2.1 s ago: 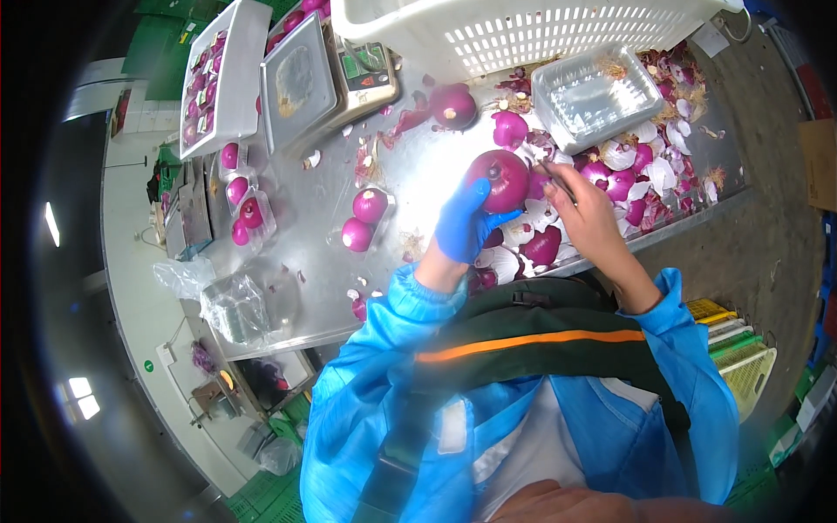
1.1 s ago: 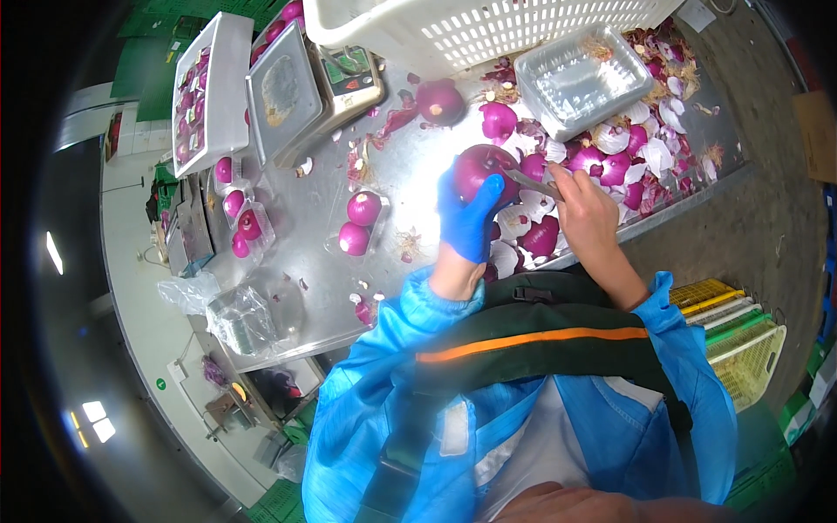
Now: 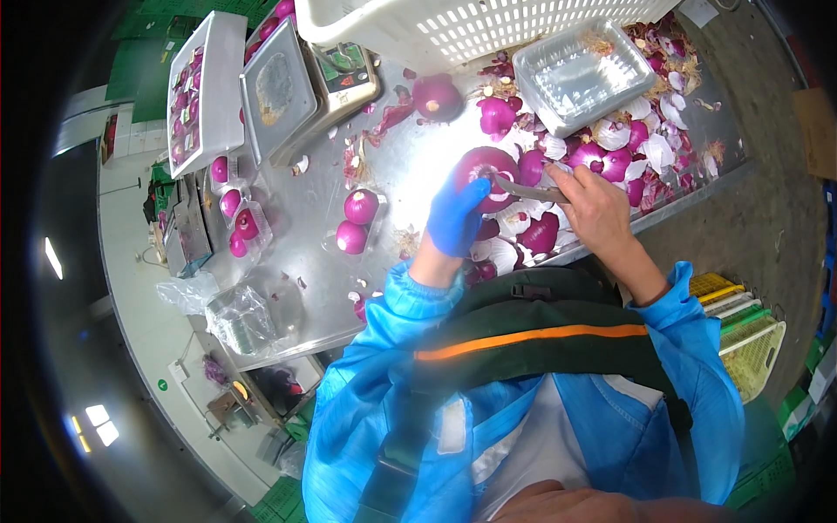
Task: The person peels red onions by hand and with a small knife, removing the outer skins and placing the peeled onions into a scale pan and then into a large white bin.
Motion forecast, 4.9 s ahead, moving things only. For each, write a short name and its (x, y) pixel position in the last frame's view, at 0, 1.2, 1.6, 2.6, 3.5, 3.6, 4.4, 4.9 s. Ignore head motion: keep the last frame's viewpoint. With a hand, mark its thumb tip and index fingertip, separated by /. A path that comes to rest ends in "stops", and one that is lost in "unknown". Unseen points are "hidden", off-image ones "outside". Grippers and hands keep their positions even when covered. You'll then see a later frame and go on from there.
small curved knife: (531, 192) (532, 159) (527, 168) (523, 192) (528, 167) (529, 167) (547, 162) (525, 199)
red onion: (487, 179) (498, 190) (505, 201) (480, 183) (494, 187) (496, 193) (506, 200) (502, 201)
left hand: (483, 182)/(487, 154) (501, 195)/(504, 165) (504, 207)/(505, 181) (467, 178)/(481, 169) (482, 184)/(487, 161) (486, 189)/(490, 170) (488, 191)/(513, 174) (497, 202)/(498, 186)
right hand: (561, 197)/(550, 171) (525, 201)/(516, 173) (527, 213)/(515, 186) (552, 198)/(542, 168) (518, 197)/(519, 162) (525, 203)/(521, 165) (538, 202)/(525, 181) (530, 204)/(522, 174)

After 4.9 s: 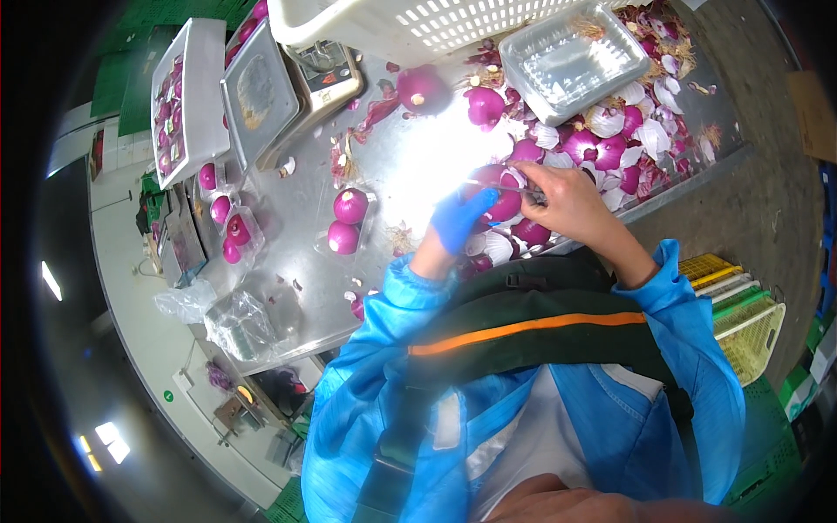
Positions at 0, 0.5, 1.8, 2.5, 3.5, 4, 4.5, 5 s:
small curved knife: (518, 191) (536, 157) (516, 195) (511, 176) (514, 185) (495, 216) (502, 189) (501, 195)
red onion: (494, 194) (488, 184) (477, 180) (477, 183) (486, 193) (487, 208) (474, 214) (484, 218)
left hand: (490, 195)/(490, 178) (469, 177)/(497, 158) (459, 168)/(482, 160) (477, 178)/(476, 160) (483, 196)/(486, 176) (497, 218)/(494, 188) (490, 230)/(483, 195) (488, 219)/(495, 201)
right hand: (524, 197)/(514, 165) (529, 181)/(537, 155) (542, 202)/(539, 184) (525, 189)/(520, 170) (521, 190)/(515, 161) (514, 208)/(499, 181) (497, 197)/(501, 184) (501, 211)/(491, 180)

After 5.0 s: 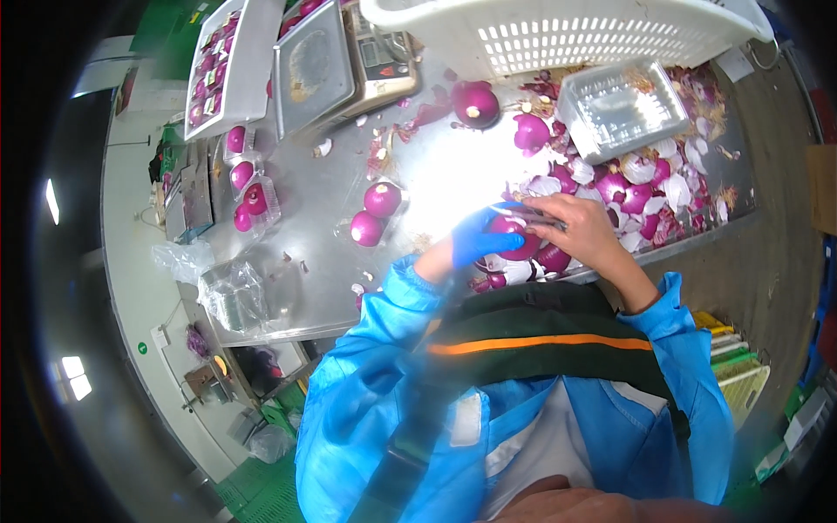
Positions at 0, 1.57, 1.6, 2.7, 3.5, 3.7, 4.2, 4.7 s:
small curved knife: (534, 217) (561, 201) (559, 200) (543, 217) (508, 222) (515, 214) (537, 193) (496, 209)
red onion: (513, 235) (532, 227) (531, 227) (516, 216) (497, 226) (500, 230) (507, 228) (479, 240)
clear tray with two peeled onions: (375, 213) (375, 213) (375, 213) (375, 213) (375, 213) (375, 213) (375, 213) (397, 203)
left hand: (517, 237)/(525, 221) (530, 247)/(527, 185) (530, 246)/(529, 185) (508, 207)/(524, 194) (515, 247)/(478, 175) (516, 256)/(483, 180) (508, 250)/(484, 188) (366, 208)/(370, 201)
right hand: (532, 232)/(527, 201) (550, 217)/(546, 196) (552, 214)/(548, 194) (539, 226)/(532, 198) (517, 230)/(512, 205) (523, 219)/(533, 207) (519, 228)/(513, 206) (484, 233)/(482, 223)

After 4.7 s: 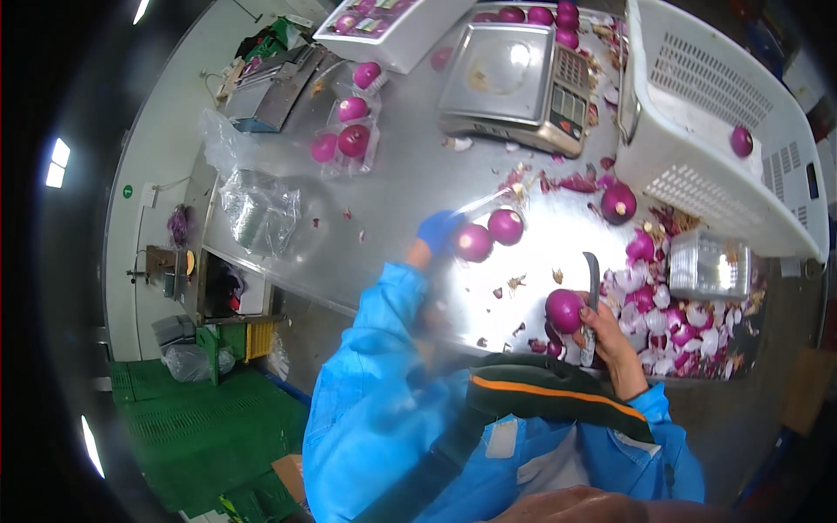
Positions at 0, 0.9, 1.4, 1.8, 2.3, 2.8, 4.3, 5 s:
small curved knife: (592, 293) (604, 292) (606, 294) (615, 289) (583, 281) (557, 274) (626, 336) (584, 243)
red onion: (565, 310) (575, 307) (578, 313) (587, 304) (557, 302) (528, 290) (601, 347) (538, 260)
clear tray with two peeled onions: (489, 234) (496, 77) (496, 77) (503, 76) (438, 78) (371, 118) (401, 111) (401, 111)
clear plastic tray: hidden hidden hidden hidden hidden hidden (585, 186) (546, 258)
left hand: (459, 221)/(461, 217) (440, 91)/(443, 94) (435, 91)/(435, 96) (450, 87)/(450, 92) (415, 102)/(414, 97) (348, 139)/(344, 139) (563, 206)/(558, 221) (526, 295)/(527, 275)
right hand: (580, 307)/(568, 297) (594, 307)/(579, 296) (597, 310)/(582, 298) (606, 298)/(588, 292) (579, 294)/(561, 290) (554, 286)/(539, 278) (621, 345)/(595, 328) (573, 246)/(584, 217)

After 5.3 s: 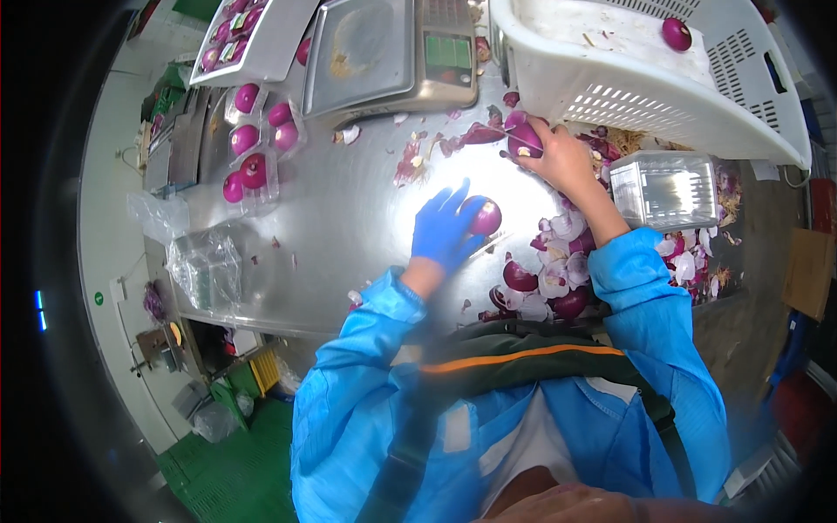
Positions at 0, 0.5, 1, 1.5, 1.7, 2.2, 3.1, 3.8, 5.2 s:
small curved knife: (507, 156) (466, 203) (525, 200) (524, 194) (527, 211) (534, 222) (533, 220) (505, 239) (543, 285)
red onion: (481, 216) (467, 233) (467, 233) (403, 170) (386, 80) (375, 70) (330, 176) (301, 252) (301, 252)
dark red onion: (526, 141) (496, 193) (488, 204) (415, 124) (384, 45) (369, 39) (321, 140) (294, 220) (294, 220)
clear plastic tray: (492, 235) (492, 235) (492, 235) (412, 153) (388, 67) (373, 57) (333, 159) (301, 236) (301, 236)
left hand: (478, 233)/(479, 201) (456, 258)/(457, 237) (438, 222)/(435, 203) (366, 160)/(377, 150) (343, 87)/(349, 80) (309, 100)/(318, 99) (312, 187)/(315, 178) (414, 175)/(409, 150) (500, 225)/(495, 211)
right hand: (523, 157)/(533, 116) (493, 222)/(497, 179) (520, 223)/(527, 208) (512, 219)/(509, 217) (513, 234)/(510, 232) (524, 242)/(525, 241) (521, 242)/(522, 244) (501, 257)/(501, 255) (541, 300)/(541, 286)

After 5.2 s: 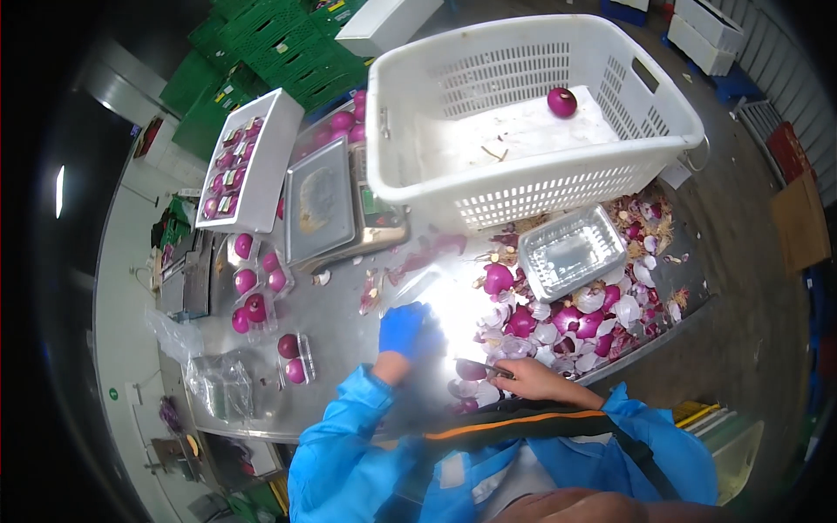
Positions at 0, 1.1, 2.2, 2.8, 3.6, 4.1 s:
small curved knife: (494, 370) hidden (544, 299) (567, 320) (529, 339) (524, 342)
clear plastic tray: (418, 290) hidden (433, 325) stops
large red onion: (562, 102) (551, 116) (498, 290) (507, 337) (494, 344) (492, 349)
left hand: (439, 329)/(432, 319) (548, 121)/(567, 104) (498, 300)/(504, 262) (516, 369)/(510, 298) (500, 366)/(485, 309) (508, 378)/(489, 317)
right hand: (494, 383)/(495, 373) (544, 347)/(534, 354) (555, 310)/(553, 291) (582, 334)/(579, 311) (534, 343)/(541, 336) (540, 351)/(540, 330)

